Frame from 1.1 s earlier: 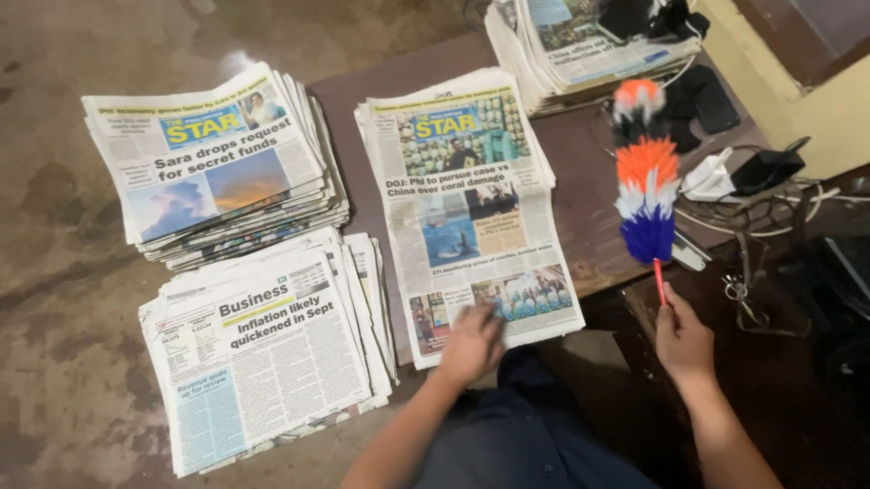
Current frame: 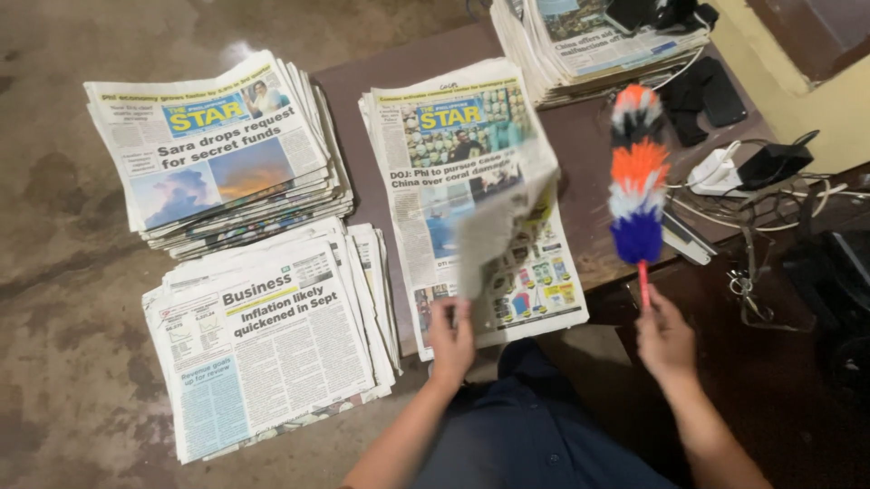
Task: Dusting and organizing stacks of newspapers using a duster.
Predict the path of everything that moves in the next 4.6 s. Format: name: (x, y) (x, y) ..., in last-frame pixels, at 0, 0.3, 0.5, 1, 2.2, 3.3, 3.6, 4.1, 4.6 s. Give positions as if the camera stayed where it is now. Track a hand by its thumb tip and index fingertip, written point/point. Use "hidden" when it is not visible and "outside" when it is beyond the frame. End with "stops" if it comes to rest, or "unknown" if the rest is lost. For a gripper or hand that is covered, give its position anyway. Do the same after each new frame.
multicolored feather duster: (638, 193) (521, 215) (513, 220) (516, 218) (314, 264) (543, 239) (568, 222) (624, 203) (601, 196)
Philippine Star newspaper with coral damage headline: (476, 215) (444, 218) (422, 218) (405, 223) (396, 233) stops
left hand: (466, 307)/(463, 305) (377, 328)/(378, 327) (346, 350)/(351, 353) (282, 364)/(280, 371) (259, 372)/(250, 382) (418, 337)/(416, 325) (507, 337)/(506, 323) (499, 327)/(495, 324) (428, 320)/(427, 320)
right hand: (644, 314)/(646, 293) (567, 318)/(562, 297) (565, 312)/(556, 294) (570, 311)/(562, 291) (440, 291)/(434, 292) (586, 345)/(582, 321) (603, 339)/(603, 315) (629, 329)/(635, 307) (601, 323)/(606, 299)

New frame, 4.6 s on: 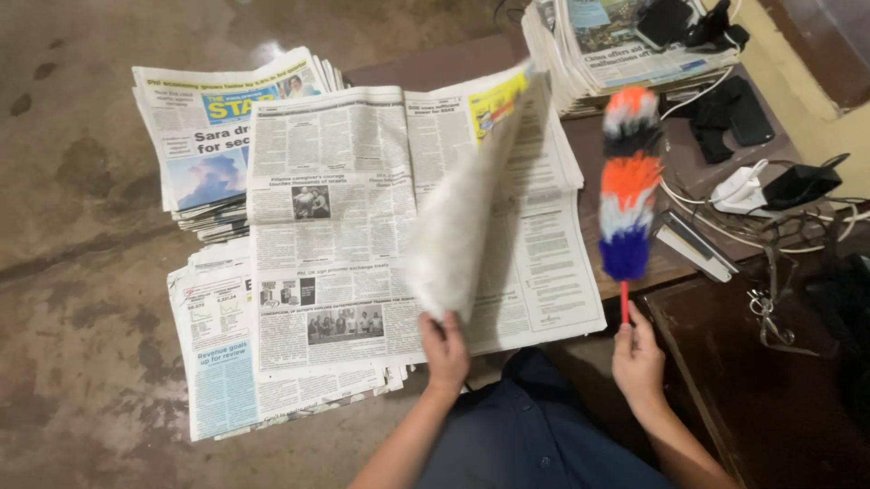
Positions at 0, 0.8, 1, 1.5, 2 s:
multicolored feather duster: (628, 204) (533, 230) (528, 225) (453, 160) (373, 160)
left hand: (450, 316)/(448, 316) (303, 359)/(293, 375) (282, 356)/(279, 375) (279, 362)/(277, 377) (281, 363)/(276, 377)
right hand: (622, 331)/(628, 307) (585, 331)/(579, 309) (576, 327)/(567, 303) (510, 239)/(499, 216) (458, 244)/(442, 219)

